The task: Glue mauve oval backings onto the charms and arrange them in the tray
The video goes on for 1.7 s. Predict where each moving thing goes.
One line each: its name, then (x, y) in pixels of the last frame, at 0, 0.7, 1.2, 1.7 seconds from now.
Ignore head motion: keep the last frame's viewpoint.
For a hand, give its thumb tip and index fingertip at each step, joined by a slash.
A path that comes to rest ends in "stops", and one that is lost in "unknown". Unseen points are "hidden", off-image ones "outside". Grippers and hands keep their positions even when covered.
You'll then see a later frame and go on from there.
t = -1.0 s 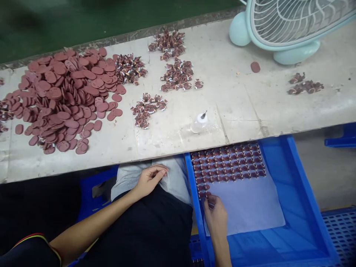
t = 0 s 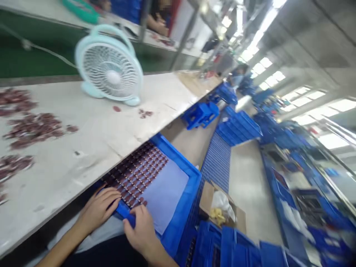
right hand: (126, 223)/(130, 215) (122, 210)/(127, 210) stops

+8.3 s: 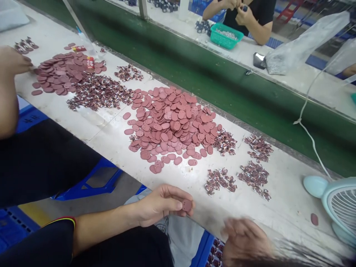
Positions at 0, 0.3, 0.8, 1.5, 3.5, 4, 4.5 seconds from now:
mauve oval backing: (187, 205) (184, 205) (187, 210) (191, 216) hidden hidden hidden
small maroon metal charm: hidden hidden (235, 207) (226, 224) hidden outside outside
mauve oval backing: hidden hidden hidden hidden hidden (174, 155) (173, 190)
left hand: (188, 208)/(192, 202) (186, 208)/(190, 201) (188, 215)/(192, 209) (193, 225)/(196, 213) (170, 161)/(173, 163) (168, 158)/(169, 159) (172, 189)/(177, 191)

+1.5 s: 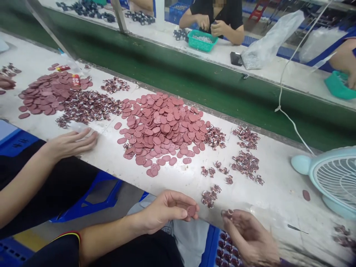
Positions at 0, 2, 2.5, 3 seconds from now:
small maroon metal charm: (227, 214) hidden outside outside
mauve oval backing: hidden hidden (169, 157) (171, 189)
left hand: (192, 218)/(196, 208) (166, 163)/(170, 164) (164, 160)/(166, 161) (170, 189)/(176, 190)

